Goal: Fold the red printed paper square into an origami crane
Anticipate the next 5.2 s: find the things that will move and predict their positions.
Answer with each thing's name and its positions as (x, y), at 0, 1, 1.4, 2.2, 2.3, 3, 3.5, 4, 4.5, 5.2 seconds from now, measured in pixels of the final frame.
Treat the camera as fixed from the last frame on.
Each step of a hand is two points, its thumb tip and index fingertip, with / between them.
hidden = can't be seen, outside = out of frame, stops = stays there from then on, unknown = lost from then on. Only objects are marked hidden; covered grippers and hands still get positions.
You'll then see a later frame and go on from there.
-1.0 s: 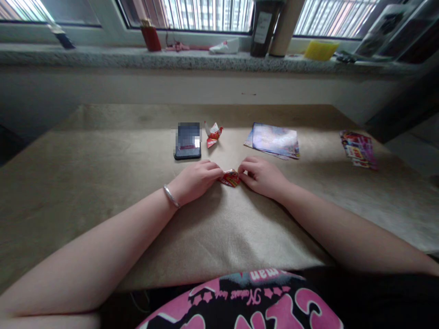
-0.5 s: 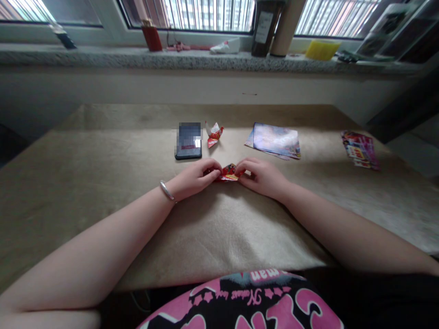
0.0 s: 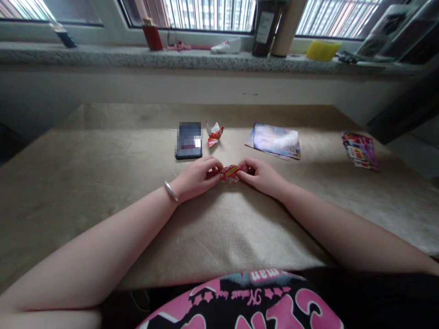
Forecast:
left hand: (223, 176)/(222, 175) (224, 179)/(225, 179) (218, 179)/(224, 180) (215, 177)/(221, 179) (218, 176)/(223, 177) (222, 180)/(229, 173) (223, 184)/(232, 176) (222, 185)/(235, 181) (221, 189)/(238, 183) (225, 183)/(228, 181)
right hand: (237, 174)/(237, 175) (236, 177)/(235, 177) (242, 177)/(237, 179) (248, 173)/(241, 173) (244, 175)/(238, 175) (236, 182)/(232, 174) (237, 179)/(230, 172) (237, 176)/(231, 162) (236, 178)/(231, 161) (232, 190)/(232, 173)

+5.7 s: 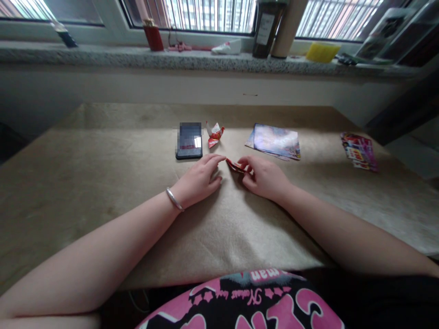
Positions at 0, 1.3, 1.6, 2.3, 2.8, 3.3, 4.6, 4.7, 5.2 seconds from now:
red printed origami paper: (236, 167) (230, 165) (229, 167) (231, 170) (231, 172) (232, 172) (231, 175) (231, 176) (232, 179)
left hand: (221, 177)/(227, 159) (221, 167)/(221, 149) (224, 169)/(225, 155) (228, 175)/(233, 168) (229, 177)/(233, 171) (228, 175)/(233, 169) stops
right hand: (247, 175)/(238, 165) (242, 171)/(239, 168) (238, 173)/(235, 170) (238, 173)/(234, 173) (238, 175)/(235, 176) (244, 175)/(241, 175) (236, 172)/(237, 176) (236, 173)/(239, 177) (236, 173)/(238, 174)

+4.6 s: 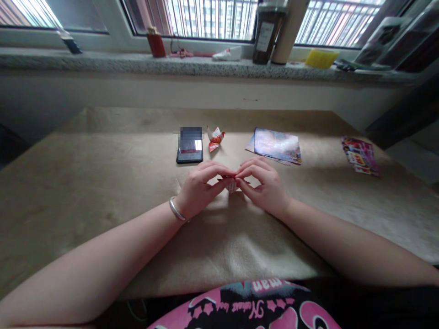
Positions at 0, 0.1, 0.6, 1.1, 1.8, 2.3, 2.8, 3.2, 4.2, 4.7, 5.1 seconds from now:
left hand: (233, 181)/(235, 176) (233, 181)/(235, 177) (232, 180)/(235, 176) (232, 179)/(231, 176) (220, 166)/(220, 169) (233, 179)/(231, 179) (228, 178)/(229, 183) (229, 182)/(228, 157) (235, 183)/(234, 180) stops

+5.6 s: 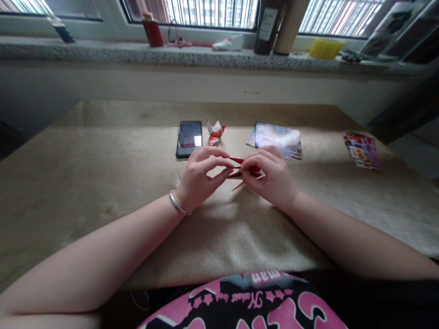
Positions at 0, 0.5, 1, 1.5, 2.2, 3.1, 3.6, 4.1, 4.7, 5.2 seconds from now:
left hand: (232, 170)/(233, 167) (231, 170)/(230, 171) (235, 173)/(237, 170) (236, 173)/(238, 172) (237, 174)/(238, 173) (232, 173)/(236, 173) (237, 175)/(237, 174) (235, 174)/(233, 175) (226, 162)/(224, 163) (230, 164)/(231, 165)
right hand: (242, 170)/(244, 172) (243, 171)/(244, 175) (243, 172)/(241, 174) (241, 173)/(234, 174) (239, 174)/(239, 176) (240, 174)/(241, 176) (239, 174)/(240, 176) (239, 174)/(240, 176) (244, 167)/(245, 168) (240, 169)/(242, 170)

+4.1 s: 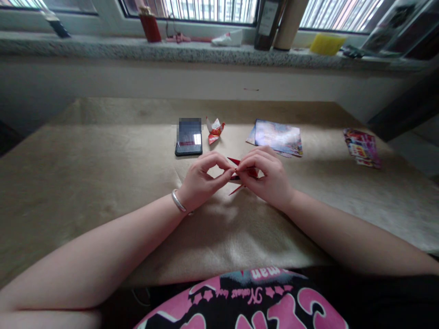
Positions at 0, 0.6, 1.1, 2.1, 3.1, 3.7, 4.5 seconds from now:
red printed origami paper: (237, 174) (242, 171) (236, 171) (231, 169) (233, 166) stops
left hand: (235, 172)/(233, 173) (226, 160)/(223, 161) (230, 162)/(231, 163) (231, 166)/(232, 153) (229, 178)/(236, 167) (225, 185)/(235, 174) (224, 182)/(231, 171)
right hand: (239, 172)/(240, 174) (244, 165)/(245, 166) (240, 167)/(241, 168) (235, 165)/(236, 162) (239, 169)/(232, 167) (238, 169)/(231, 158) (238, 172)/(238, 174)

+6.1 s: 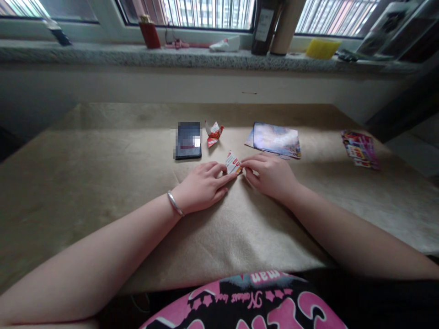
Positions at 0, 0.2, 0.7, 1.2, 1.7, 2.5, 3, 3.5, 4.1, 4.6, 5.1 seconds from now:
left hand: (228, 189)/(239, 175) (229, 188)/(237, 177) (227, 186)/(237, 178) (225, 181)/(233, 176) (223, 178)/(228, 174) (223, 173)/(223, 171) (221, 171)/(225, 167) (224, 172)/(226, 169) (225, 171)/(231, 172) (224, 173)/(230, 174) (219, 174)/(224, 176)
right hand: (246, 170)/(239, 168) (240, 178)/(230, 173) (236, 172)/(228, 159) (238, 171)/(232, 165) (239, 169)/(243, 167) (234, 177)/(233, 163) (233, 176)/(234, 166) (235, 173)/(235, 172) (236, 172)/(230, 173) (238, 173)/(232, 175) (244, 173)/(239, 175)

